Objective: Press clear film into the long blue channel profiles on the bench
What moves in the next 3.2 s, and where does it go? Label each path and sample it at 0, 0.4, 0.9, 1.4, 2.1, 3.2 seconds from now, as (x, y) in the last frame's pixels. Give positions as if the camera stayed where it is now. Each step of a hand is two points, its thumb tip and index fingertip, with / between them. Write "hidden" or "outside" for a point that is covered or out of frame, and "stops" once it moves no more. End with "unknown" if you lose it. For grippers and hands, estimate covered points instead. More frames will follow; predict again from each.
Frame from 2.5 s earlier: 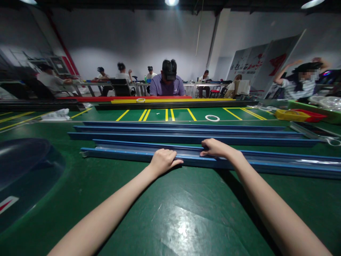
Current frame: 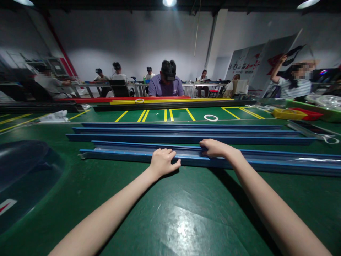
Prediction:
right hand: (204, 154)/(203, 152) (204, 154)/(203, 152) (204, 154)/(203, 152) (192, 151)/(195, 150) (195, 164)/(189, 147) (209, 167)/(197, 147)

